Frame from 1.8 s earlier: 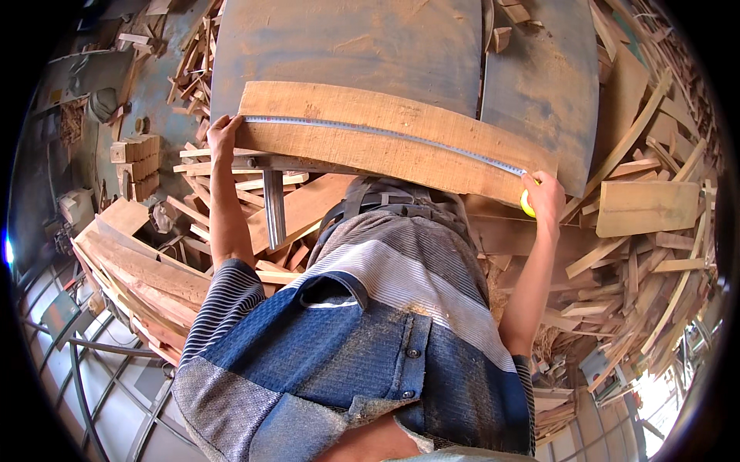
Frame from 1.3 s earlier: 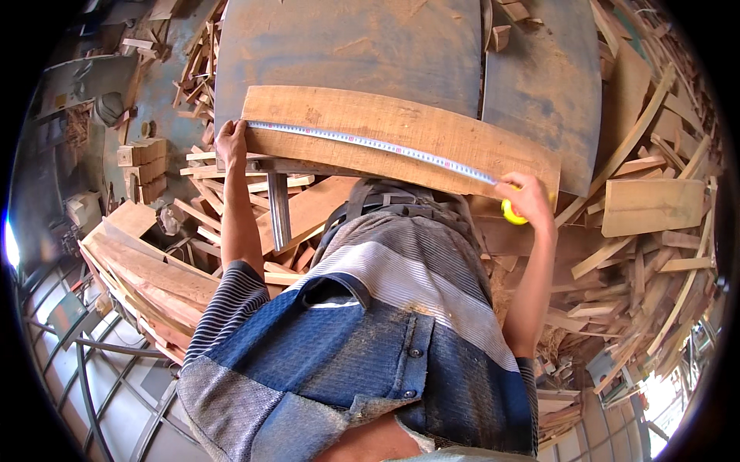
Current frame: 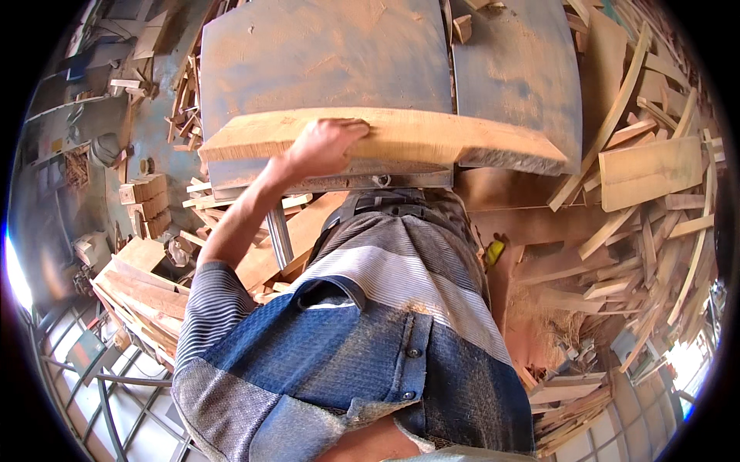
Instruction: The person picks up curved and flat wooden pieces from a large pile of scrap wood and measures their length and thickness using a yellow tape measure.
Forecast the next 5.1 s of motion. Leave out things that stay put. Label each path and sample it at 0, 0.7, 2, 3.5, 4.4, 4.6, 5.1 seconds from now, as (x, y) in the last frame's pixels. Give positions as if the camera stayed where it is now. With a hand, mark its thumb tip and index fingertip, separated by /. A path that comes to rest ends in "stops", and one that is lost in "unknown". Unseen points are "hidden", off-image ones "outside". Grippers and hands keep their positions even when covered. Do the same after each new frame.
long wooden plank: (387, 134) (381, 111) (382, 114) (383, 102) (382, 89) stops
yellow tape measure: (495, 251) hidden (538, 153) (570, 149) (559, 126) (555, 126) (551, 138)
left hand: (343, 149)/(365, 131) (350, 99)/(356, 74) (249, 158)/(242, 157) (198, 145)/(207, 139) (196, 128)/(205, 122) stops
right hand: (487, 245)/(495, 235) (479, 244)/(482, 238) (537, 130)/(537, 133) (577, 120)/(577, 118) (571, 96)/(570, 98) (569, 93)/(569, 95) (569, 108)/(566, 108)

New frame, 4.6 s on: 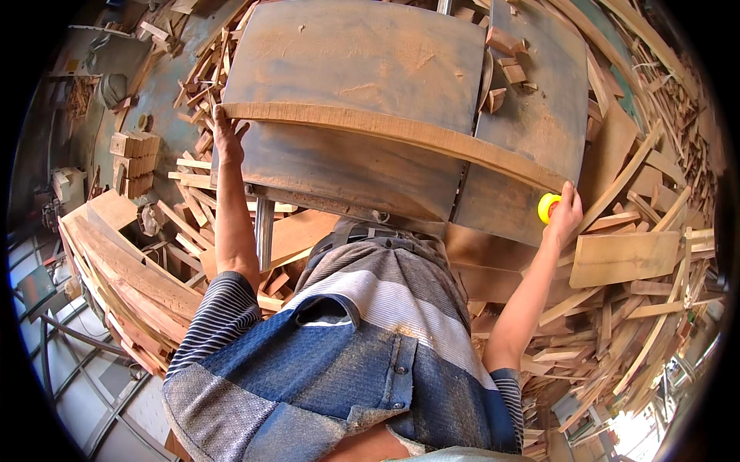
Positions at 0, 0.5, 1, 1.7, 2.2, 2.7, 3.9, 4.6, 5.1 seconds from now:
long wooden plank: (399, 129) (403, 131) (404, 127) (404, 127) (404, 127) (404, 127) (404, 127) (408, 131) (389, 166)
yellow tape measure: (548, 208) (542, 218) (460, 247) (430, 261) (563, 268) (580, 224) (456, 262) (471, 294) (528, 264)
left hand: (217, 108)/(222, 104) (218, 107)/(224, 105) (233, 99)/(216, 102) (421, 243)/(431, 229) (206, 102)/(209, 103) (218, 97)/(220, 97) (212, 119)/(214, 115) (224, 115)/(226, 117) (236, 157)/(233, 154)
right hand: (570, 183)/(569, 184) (566, 196)/(563, 194) (470, 209)/(456, 198) (420, 220)/(423, 195) (566, 242)/(566, 242) (585, 198)/(585, 201) (449, 242)/(446, 238) (466, 275)/(459, 276) (543, 244)/(537, 240)

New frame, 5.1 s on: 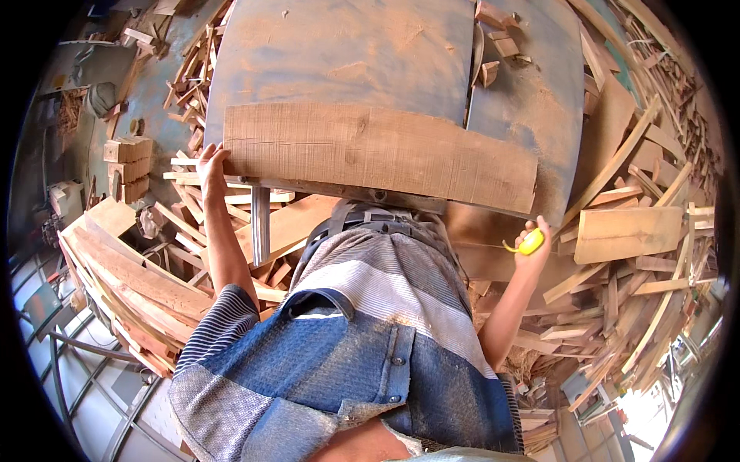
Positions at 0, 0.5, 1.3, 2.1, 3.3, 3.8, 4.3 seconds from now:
long wooden plank: (384, 148) (390, 146) (389, 156) (385, 148) (406, 91) (387, 140) (390, 142)
yellow tape measure: (531, 241) (523, 224) (510, 235) (525, 233) (567, 175) (511, 247) (509, 242)
left hand: (226, 150)/(224, 147) (255, 127)/(241, 120) (249, 130)/(244, 136) (236, 130)/(216, 127) (234, 54)/(229, 61) (242, 143)/(238, 137) (252, 142)/(239, 134)
right hand: (545, 221)/(539, 216) (533, 204)/(532, 204) (522, 212)/(525, 214) (535, 210)/(532, 210) (573, 148)/(569, 155) (518, 225)/(525, 219) (515, 223)/(518, 217)

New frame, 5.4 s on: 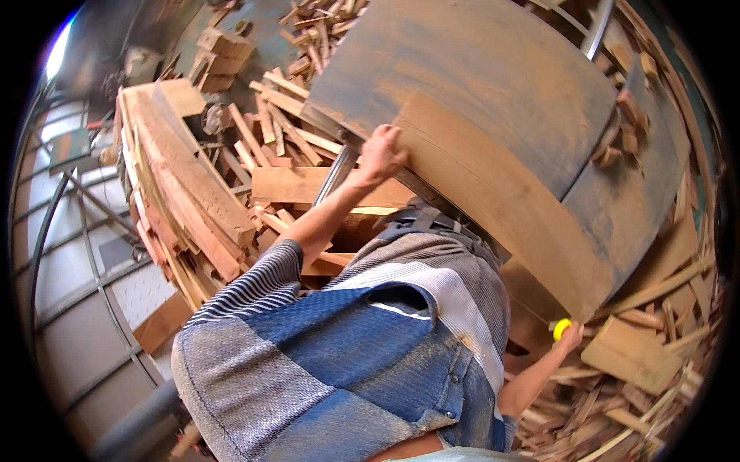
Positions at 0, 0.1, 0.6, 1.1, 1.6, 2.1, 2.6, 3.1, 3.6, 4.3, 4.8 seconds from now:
long wooden plank: (509, 196) (513, 196) (505, 201) (501, 201) (506, 201) (532, 177) (541, 156) stops
yellow tape measure: (562, 330) (562, 331) (558, 324) (570, 334) (564, 326) (598, 334) (535, 305) (516, 292) (512, 293) stops
left hand: (401, 149)/(397, 129) (405, 151)/(401, 132) (471, 221)/(489, 196) (474, 217)/(488, 201) (474, 228)/(489, 200) (509, 189)/(511, 180) (532, 150)/(535, 145) stops
right hand: (575, 321)/(578, 318) (576, 322)/(578, 319) (571, 318)/(565, 315) (584, 321)/(573, 324) (584, 315)/(570, 314) (621, 317)/(609, 312) (551, 279)/(542, 276) (526, 266)/(517, 265) (523, 268)/(514, 266) stops

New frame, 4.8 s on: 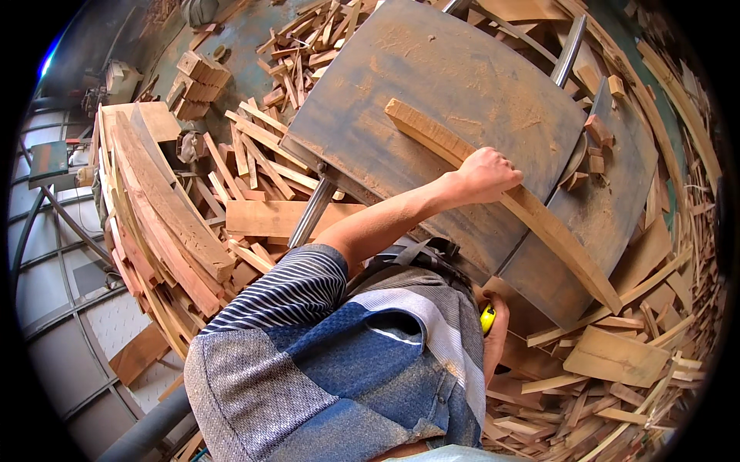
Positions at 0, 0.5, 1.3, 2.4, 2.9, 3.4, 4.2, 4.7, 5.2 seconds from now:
long wooden plank: (511, 192) (510, 192) (523, 204) (524, 204) (514, 196) (516, 197) (515, 197) (524, 206) (526, 208)
yellow tape measure: (487, 318) (487, 318) (479, 317) (477, 315) (481, 314) (483, 314) (479, 312) stops

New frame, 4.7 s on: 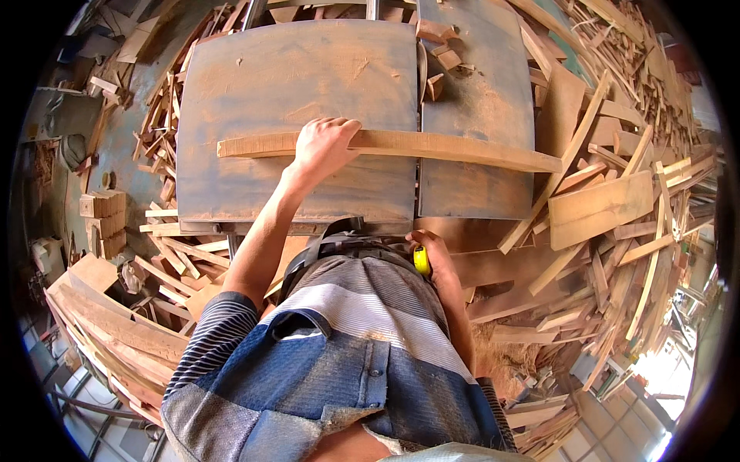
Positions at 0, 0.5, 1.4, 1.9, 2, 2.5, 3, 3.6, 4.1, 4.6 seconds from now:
long wooden plank: (391, 143) (393, 144) (397, 125) (387, 180) (382, 183) (383, 180) (380, 172) (382, 170) (374, 174) (385, 165)
yellow tape measure: (422, 261) (420, 259) (422, 257) (523, 242) (526, 238) (525, 236) (526, 236) (529, 229) (529, 230) (542, 222)
left hand: (354, 151)/(354, 127) (354, 151)/(354, 127) (353, 123)/(354, 91) (355, 203)/(358, 196) (352, 218)/(355, 210) (356, 213)/(350, 191) (366, 185)/(353, 160) (368, 170)/(352, 148) (257, 189)/(249, 187) (261, 161)/(260, 170)
right hand: (414, 235)/(409, 240) (413, 234)/(408, 239) (415, 233)/(413, 237) (548, 224)/(534, 220) (547, 220)/(535, 218) (533, 215)/(528, 215) (526, 209)/(529, 213) (526, 203)/(529, 209) (526, 205)/(529, 208) (538, 201)/(538, 212)

